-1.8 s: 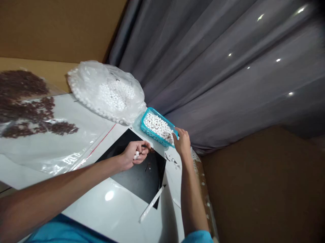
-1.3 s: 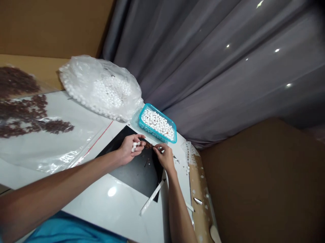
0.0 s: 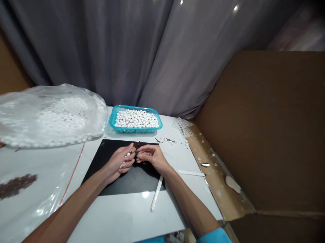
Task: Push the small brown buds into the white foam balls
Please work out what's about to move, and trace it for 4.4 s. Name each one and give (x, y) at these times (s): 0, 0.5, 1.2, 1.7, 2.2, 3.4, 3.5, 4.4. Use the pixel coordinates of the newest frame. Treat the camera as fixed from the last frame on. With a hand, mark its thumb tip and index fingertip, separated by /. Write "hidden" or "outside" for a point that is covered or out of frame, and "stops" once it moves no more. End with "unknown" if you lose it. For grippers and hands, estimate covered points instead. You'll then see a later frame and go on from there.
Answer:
handful of white foam balls: (124, 161) (124, 165) (130, 164) (131, 164) (132, 162) hidden hidden hidden
white foam ball: (128, 154) (130, 155) (136, 155) stops
small brown bud: (140, 150) (139, 153) (139, 155) (138, 156) hidden hidden hidden hidden
left hand: (135, 144)/(134, 151) (136, 147)/(133, 153) (139, 146)/(133, 162) (141, 147)/(135, 162) (140, 146)/(135, 161) (138, 146)/(135, 161) (139, 147)/(135, 161) (141, 148)/(136, 162)

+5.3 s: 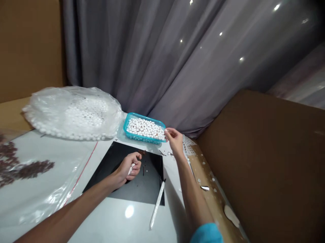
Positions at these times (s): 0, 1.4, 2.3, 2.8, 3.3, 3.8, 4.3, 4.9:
handful of white foam balls: (131, 169) (128, 164) (137, 168) (137, 168) hidden hidden hidden hidden
white foam ball: hidden (132, 150) (144, 159) (145, 160) (145, 160) (147, 163) stops
left hand: (139, 160)/(139, 158) (137, 147)/(133, 154) (147, 153)/(142, 164) (147, 154)/(143, 165) (147, 155)/(142, 165) (149, 159)/(142, 167) stops
right hand: (165, 131)/(164, 130) (149, 152)/(148, 153) (148, 160)/(148, 160) (149, 160)/(148, 160) stops

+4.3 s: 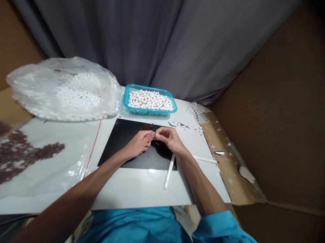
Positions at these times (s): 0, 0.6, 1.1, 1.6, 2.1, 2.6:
white foam ball: (154, 137) (155, 137) (152, 136) (153, 135) (148, 131) (152, 132)
left hand: (156, 132)/(149, 141) (156, 132)/(149, 141) (155, 131)/(150, 141) (154, 129)/(150, 140) (149, 124)/(151, 136) (152, 127)/(151, 139)
right hand: (155, 136)/(156, 136) (155, 135)/(156, 135) (154, 134)/(155, 135) (154, 132)/(154, 133) (151, 133)/(149, 129) (154, 135)/(148, 133)

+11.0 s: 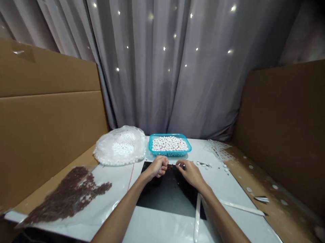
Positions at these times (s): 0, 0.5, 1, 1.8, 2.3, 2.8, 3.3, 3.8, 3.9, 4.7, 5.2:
left hand: (168, 163)/(167, 162) (163, 158)/(164, 166) (165, 161)/(165, 169) (171, 164)/(172, 172) (171, 165)/(171, 174) (170, 164)/(170, 173) (171, 165)/(170, 173) (170, 164)/(170, 173) (169, 164)/(170, 173) (171, 165)/(169, 178) (171, 166)/(171, 181)
right hand: (178, 165)/(177, 166) (175, 172)/(174, 173) (174, 168)/(174, 171) (174, 168)/(175, 169) (173, 170)/(173, 169) (173, 171)/(173, 170) (172, 172)/(172, 172) (172, 171)/(171, 172) (172, 171)/(171, 172) (172, 173)/(172, 175) (172, 174)/(172, 176)

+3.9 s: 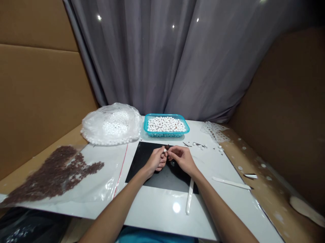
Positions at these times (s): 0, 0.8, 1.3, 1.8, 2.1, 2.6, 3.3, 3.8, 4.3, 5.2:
left hand: (166, 145)/(167, 154) (168, 146)/(165, 159) (168, 147)/(168, 162) (168, 149)/(168, 162) (169, 149)/(169, 161) (169, 150)/(168, 162) (168, 147)/(168, 160) (156, 143)/(156, 149) (152, 153)/(150, 147) (151, 151)/(146, 149)
right hand: (169, 152)/(168, 153) (169, 154)/(169, 156) (169, 155)/(169, 157) (169, 156)/(169, 157) (169, 156)/(169, 157) (169, 156)/(168, 157) (168, 154)/(169, 154) (184, 132)/(185, 132) (182, 134)/(182, 134) (173, 148)/(171, 149)

